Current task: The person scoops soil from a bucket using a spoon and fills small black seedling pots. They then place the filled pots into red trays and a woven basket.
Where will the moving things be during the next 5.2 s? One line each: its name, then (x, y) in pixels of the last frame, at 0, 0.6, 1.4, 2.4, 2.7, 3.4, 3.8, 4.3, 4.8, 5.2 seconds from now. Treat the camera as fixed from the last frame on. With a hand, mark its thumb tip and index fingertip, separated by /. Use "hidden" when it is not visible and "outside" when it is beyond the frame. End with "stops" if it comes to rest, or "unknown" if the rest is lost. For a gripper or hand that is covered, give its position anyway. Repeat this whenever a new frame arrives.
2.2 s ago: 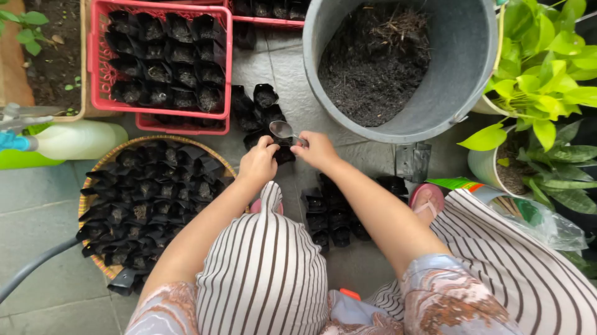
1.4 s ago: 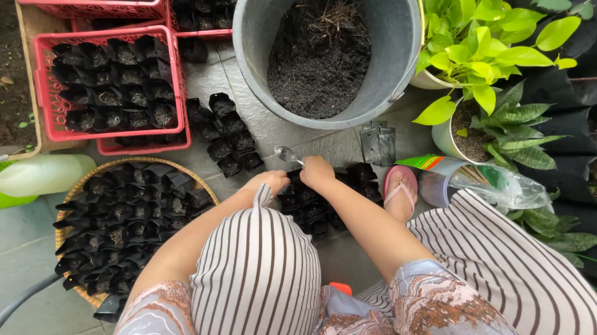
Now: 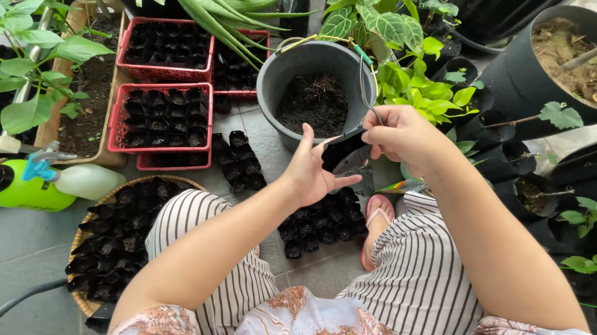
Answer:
metal spoon: (365, 95) (348, 104) (365, 81) (362, 138) (356, 136) (359, 122) (365, 113) (365, 126) (361, 135) (371, 124)
small black seedling bag: (344, 154) (339, 145) (333, 142) (331, 147) (331, 145) (331, 140) (331, 139) (329, 150) (333, 156) (334, 155)
left hand: (304, 121)/(352, 134) (313, 120)/(349, 129) (306, 114)/(336, 121) (311, 115)/(342, 128) (309, 115)/(339, 126) (303, 117)/(332, 125) (301, 118)/(329, 123) (308, 122)/(340, 135) (317, 121)/(346, 139) (315, 119)/(347, 141)
right hand: (369, 137)/(364, 136) (359, 143)/(356, 145) (380, 108)/(366, 115) (335, 136)/(338, 134) (343, 129)/(347, 126) (347, 120)/(350, 126) (349, 118)/(350, 124) (335, 124)/(337, 122) (339, 138)/(341, 140) (345, 136)/(342, 139)

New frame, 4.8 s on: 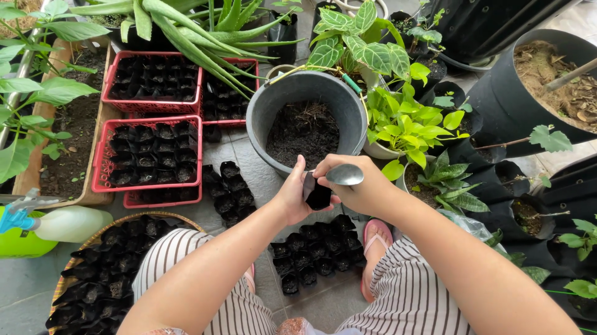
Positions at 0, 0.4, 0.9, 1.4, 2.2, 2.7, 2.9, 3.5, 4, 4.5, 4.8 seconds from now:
metal spoon: (342, 175) (352, 164) (353, 166) (340, 173) (353, 161) (341, 190) (344, 186) (355, 174) (372, 157) (345, 151) (345, 168)
small black seedling bag: (317, 192) (318, 191) (317, 191) (312, 191) (313, 176) (308, 176) (308, 174) (312, 178) (315, 180) (312, 175) (309, 175)
left hand: (299, 154)/(330, 170) (297, 153)/(331, 172) (296, 153)/(329, 169) (296, 153)/(328, 170) (288, 151)/(311, 156) (283, 152)/(310, 160) (285, 151)/(311, 162) (286, 150)/(314, 162) (281, 153)/(311, 159) (279, 152)/(304, 155) (278, 148)/(305, 155)
right hand: (321, 179)/(322, 181) (326, 177)/(323, 180) (322, 185)/(317, 186) (322, 190)/(313, 191) (332, 177)/(332, 177) (324, 190)/(324, 190) (324, 184)/(324, 186) (328, 178)/(328, 182) (339, 158)/(339, 161) (328, 158)/(330, 156) (327, 162)/(330, 161)

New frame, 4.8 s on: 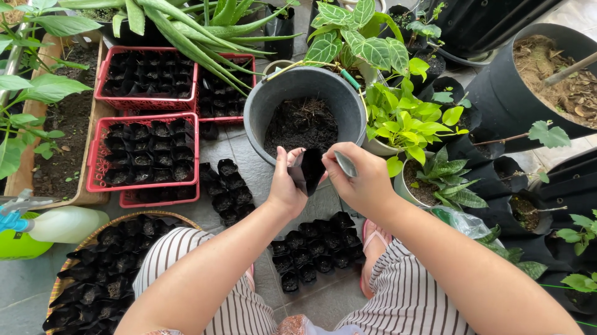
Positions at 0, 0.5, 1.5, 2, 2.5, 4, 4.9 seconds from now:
metal spoon: (344, 164) (338, 165) (345, 176) (355, 179) (349, 180) (354, 173) (359, 174)
small black seedling bag: (308, 171) (311, 181) (313, 191) (318, 190) (315, 192) (311, 171) (311, 171)
left hand: (276, 144)/(303, 150) (285, 145)/(315, 158) (297, 148)/(329, 169) (305, 147)/(336, 174) (303, 148)/(331, 170) (287, 146)/(313, 147) (282, 142)/(314, 149)
right hand: (326, 158)/(329, 157) (322, 158)/(321, 157) (323, 177)/(320, 177) (324, 185)/(319, 182) (322, 189)/(315, 187) (324, 171)/(328, 169) (333, 170)/(335, 170)

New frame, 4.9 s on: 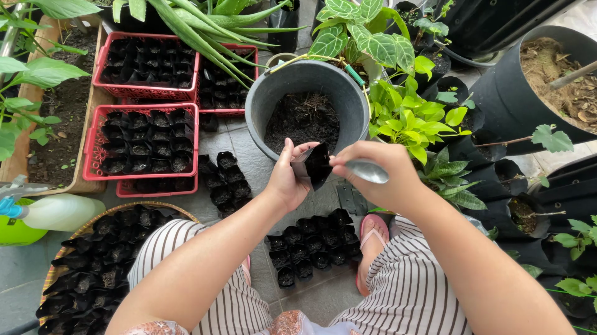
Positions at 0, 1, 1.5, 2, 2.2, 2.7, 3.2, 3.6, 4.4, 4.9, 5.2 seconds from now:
metal spoon: (364, 170) (343, 158) (336, 166) (341, 172) (346, 174) (332, 188) (349, 180) (358, 182) (363, 168) (360, 175) (343, 175)
small black seedling bag: (313, 166) (313, 167) (313, 177) (313, 183) (313, 184) (308, 193) (313, 194) (315, 193) (310, 171) stops
left hand: (285, 136)/(317, 143) (283, 139)/(315, 147) (286, 140)/(321, 153) (284, 138)/(325, 155) (287, 142)/(327, 163) (286, 143)/(328, 177) (292, 140)/(331, 181) (293, 140)/(335, 179) (270, 136)/(316, 148) (271, 137)/(314, 149) (277, 136)/(317, 152)
right hand: (337, 166)/(340, 166) (332, 156)/(334, 157) (325, 159)/(330, 163) (324, 167)/(328, 170) (332, 174)/(329, 168) (321, 190)/(316, 184) (328, 186)/(325, 185) (321, 190)/(327, 189) (329, 173)/(335, 172) (330, 173)/(334, 172) (331, 177)/(330, 180)

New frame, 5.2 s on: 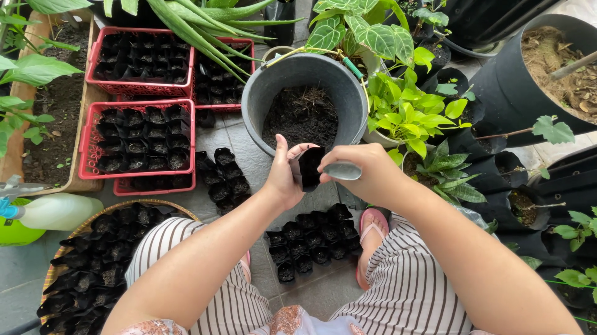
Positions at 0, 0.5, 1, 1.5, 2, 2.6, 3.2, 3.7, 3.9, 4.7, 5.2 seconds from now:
metal spoon: (340, 171) (336, 171) (343, 177) (340, 172) (347, 150) (373, 99) (310, 121) (352, 101) (356, 106) (330, 122) (269, 130)
small black seedling bag: (309, 168) (307, 166) (310, 174) (309, 167) (307, 163) (296, 168) (300, 164) (331, 154) (334, 158) (320, 170) (265, 176)
left hand: (273, 132)/(315, 148) (269, 136)/(309, 145) (276, 135)/(319, 155) (270, 136)/(311, 145) (266, 134)/(304, 141) (263, 139)/(304, 151) (267, 139)/(299, 146) (227, 101)/(267, 111) (291, 127)/(286, 137) (302, 173)/(305, 172) (247, 175)/(255, 175)
right hand: (328, 174)/(328, 176) (326, 163)/(326, 162) (326, 173)/(324, 171) (328, 160)/(329, 162) (330, 149)/(334, 151) (368, 113)/(363, 127) (313, 161)/(323, 160) (352, 143)/(358, 142) (355, 148)/(361, 147) (336, 160)/(347, 161) (280, 169)/(291, 167)

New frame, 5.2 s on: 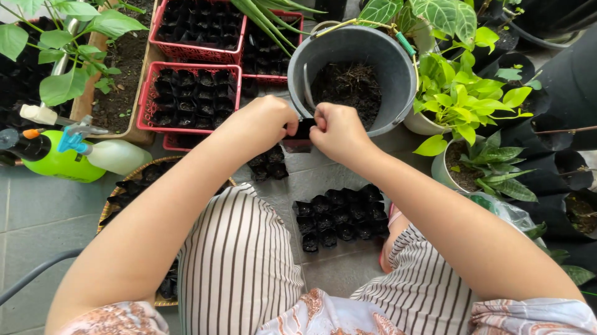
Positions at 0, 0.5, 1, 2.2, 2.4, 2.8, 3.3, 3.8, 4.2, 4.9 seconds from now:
metal spoon: (308, 91) (276, 129) (282, 130) (295, 153) (304, 155) (313, 165) (319, 162) (329, 123) (358, 96) (381, 58)
small black seedling bag: (299, 136) (270, 147) (270, 121) (264, 102) (268, 108) stops
small black seedling bag: (302, 208) (302, 208) (302, 208) (302, 208) (302, 208) (289, 195) (285, 182) (321, 156) (354, 137) (360, 120)
left hand: (282, 135)/(289, 135) (264, 152)/(270, 148) (270, 133)/(274, 127) (259, 114)/(263, 114) (271, 156)/(268, 153) (283, 188)/(284, 192) (279, 183)/(281, 180) (307, 155)/(316, 147) (342, 138)/(353, 125) (328, 90)/(367, 99)
right hand: (314, 132)/(326, 131) (288, 150)/(291, 151) (288, 147)/(289, 147) (307, 169)/(311, 168) (314, 174)/(319, 173) (321, 183)/(324, 183) (327, 181)/(330, 181) (330, 154)/(336, 145) (377, 132)/(374, 131) (383, 105)/(379, 104)

